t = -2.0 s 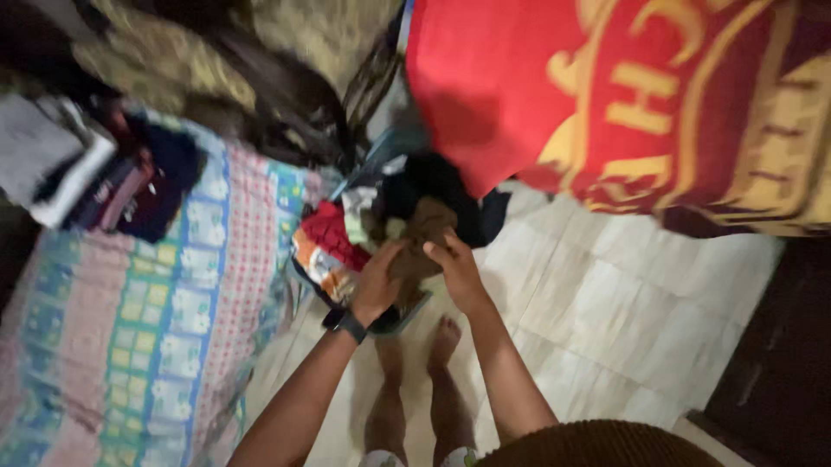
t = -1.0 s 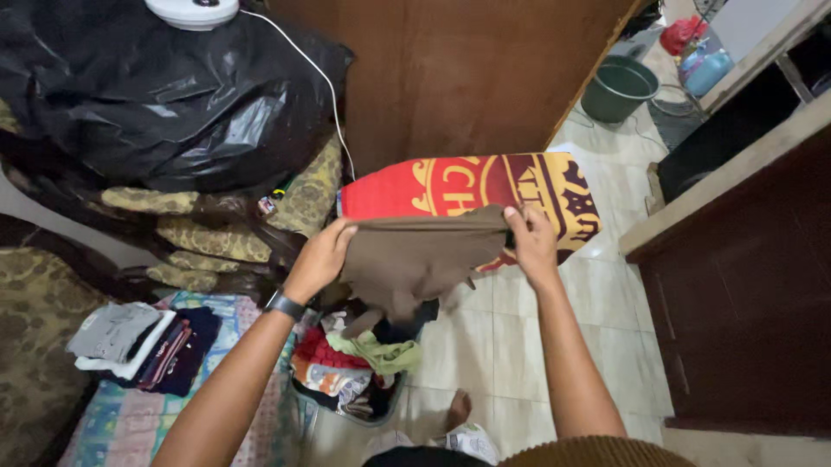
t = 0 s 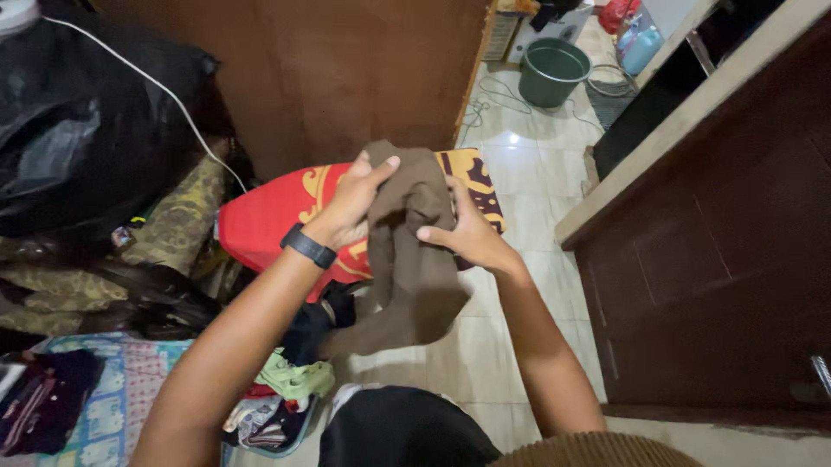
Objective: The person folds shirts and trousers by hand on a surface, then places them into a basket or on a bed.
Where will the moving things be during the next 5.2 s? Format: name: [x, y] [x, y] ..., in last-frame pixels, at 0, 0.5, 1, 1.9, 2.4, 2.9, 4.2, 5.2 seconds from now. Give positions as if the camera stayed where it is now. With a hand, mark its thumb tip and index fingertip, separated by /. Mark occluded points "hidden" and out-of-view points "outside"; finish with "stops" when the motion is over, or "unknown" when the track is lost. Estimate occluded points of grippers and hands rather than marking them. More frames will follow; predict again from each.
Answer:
brown long-sleeved shirt: [409, 246] [440, 229] [459, 218] [504, 220] [430, 244] [407, 252] [433, 269] [434, 270]
left hand: [391, 159]/[399, 149] [441, 208]/[408, 137] [402, 186]/[408, 160] [462, 265]/[460, 245] [397, 291]/[393, 295] [384, 313]/[385, 316] [397, 299]/[396, 302] [412, 315]/[401, 306]
right hand: [425, 228]/[434, 182] [452, 197]/[441, 182] [499, 209]/[501, 193] [589, 140]/[575, 133] [407, 180]/[403, 166] [477, 258]/[493, 263] [508, 253]/[507, 251] [480, 276]/[481, 268]

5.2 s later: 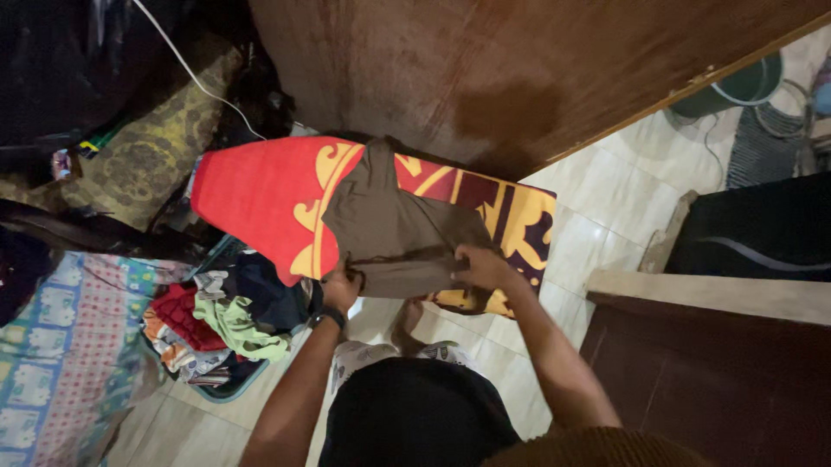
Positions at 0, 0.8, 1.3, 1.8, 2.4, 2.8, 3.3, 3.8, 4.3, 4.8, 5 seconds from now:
brown long-sleeved shirt: [403, 236] [426, 252] [417, 262] [386, 238] [370, 212] [364, 211] [360, 217] [376, 211] [373, 215] [383, 206] [386, 203]
left hand: [358, 273]/[348, 255] [361, 285]/[359, 277] [353, 284]/[342, 283] [318, 275]/[315, 267] [318, 277]/[311, 268] [335, 245]/[330, 234] [320, 193]/[307, 187] [304, 169]/[298, 159] [306, 171]/[301, 162] [311, 164]/[310, 157] [329, 151]/[323, 142]
right hand: [451, 275]/[457, 262] [536, 256]/[538, 243] [533, 236]/[537, 234] [516, 204]/[509, 195] [482, 252]/[495, 251] [472, 237]/[479, 238] [413, 214]/[420, 213] [453, 166]/[461, 168] [443, 191]/[450, 192] [481, 162]/[490, 156] [476, 166]/[486, 156]

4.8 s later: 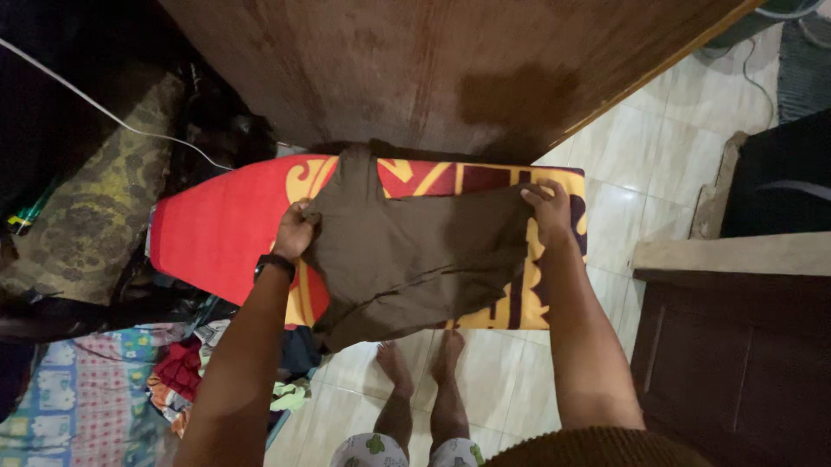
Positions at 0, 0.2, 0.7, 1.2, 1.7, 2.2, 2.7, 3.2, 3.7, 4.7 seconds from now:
brown long-sleeved shirt: [409, 256] [412, 254] [416, 278] [396, 298] [372, 292] [397, 298] [405, 303] [388, 312] [396, 303] [398, 292]
left hand: [320, 215]/[317, 206] [339, 199]/[330, 188] [335, 276]/[330, 272] [338, 326]/[332, 320] [339, 308]/[328, 308] [343, 320]/[338, 306] [333, 328]/[334, 318] [316, 306]/[316, 294] [310, 288]/[311, 281] [380, 272]/[378, 266]
right hand: [522, 190]/[531, 178] [517, 197]/[529, 182] [534, 251]/[533, 241] [468, 236]/[470, 224] [339, 221]/[343, 219] [531, 282]/[542, 272] [583, 433]/[578, 430] [576, 315]/[559, 324] [589, 251]/[580, 246] [425, 269]/[430, 261]

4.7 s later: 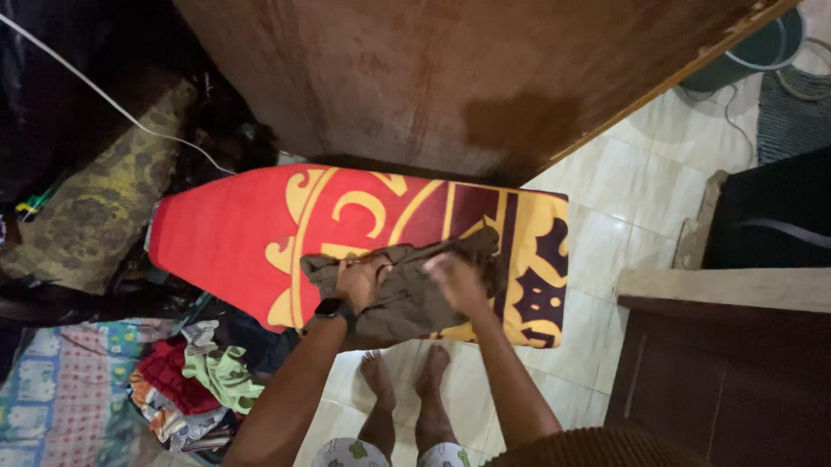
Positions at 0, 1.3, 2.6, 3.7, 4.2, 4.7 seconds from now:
brown long-sleeved shirt: [405, 288] [354, 288] [379, 295] outside outside outside
left hand: [390, 269]/[387, 264] [305, 281]/[287, 271] [349, 295]/[351, 292] outside outside outside
right hand: [433, 266]/[438, 260] [378, 285]/[404, 270] [400, 298]/[400, 290] outside outside outside

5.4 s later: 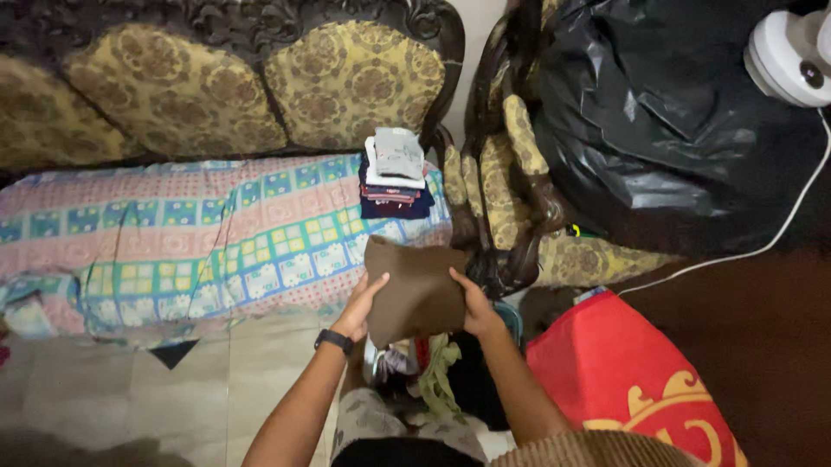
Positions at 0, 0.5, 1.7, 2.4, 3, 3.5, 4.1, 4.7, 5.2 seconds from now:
brown long-sleeved shirt: [414, 291] [395, 191] [391, 145] [397, 143] stops
navy blue long-sleeved shirt: [478, 383] [478, 383] [478, 383] [478, 383] [467, 368] [470, 375] [468, 377] [566, 316] [611, 327]
left hand: [386, 276]/[386, 266] [365, 158]/[364, 155] [394, 133]/[394, 121] [407, 276]/[409, 268] [421, 360]/[423, 358] [424, 392]/[431, 382] [452, 372]/[456, 354] [520, 336]/[529, 323] [610, 289]/[621, 292]
right hand: [454, 270]/[436, 275] [421, 152]/[409, 162] [400, 131]/[408, 126] [451, 291]/[450, 290] [473, 368]/[479, 367] [473, 360]/[473, 358] [481, 360]/[476, 365] [734, 284]/[693, 286] outside

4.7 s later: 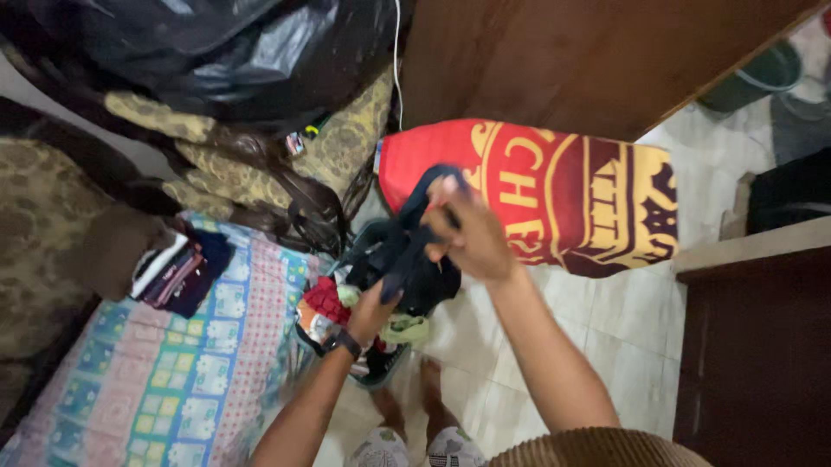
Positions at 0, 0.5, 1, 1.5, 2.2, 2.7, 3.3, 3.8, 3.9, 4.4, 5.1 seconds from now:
navy blue long-sleeved shirt: [409, 240] [446, 254] [522, 317] [633, 254] [798, 217] outside outside outside outside [774, 138] [685, 242]
left hand: [400, 302]/[395, 285] [404, 242]/[412, 228] [544, 243]/[542, 250] [619, 270]/[609, 234] [571, 170]/[585, 144] [676, 151]/[664, 112] [751, 39]/[756, 43] [760, 94]/[773, 72] [763, 88]/[796, 63] [629, 174]/[655, 159] [567, 292]/[561, 282]
right hand: [453, 188]/[437, 211] [688, 121]/[679, 127] [578, 256]/[561, 238] [786, 194]/[753, 209] outside outside outside outside outside outside [723, 133]/[715, 113]

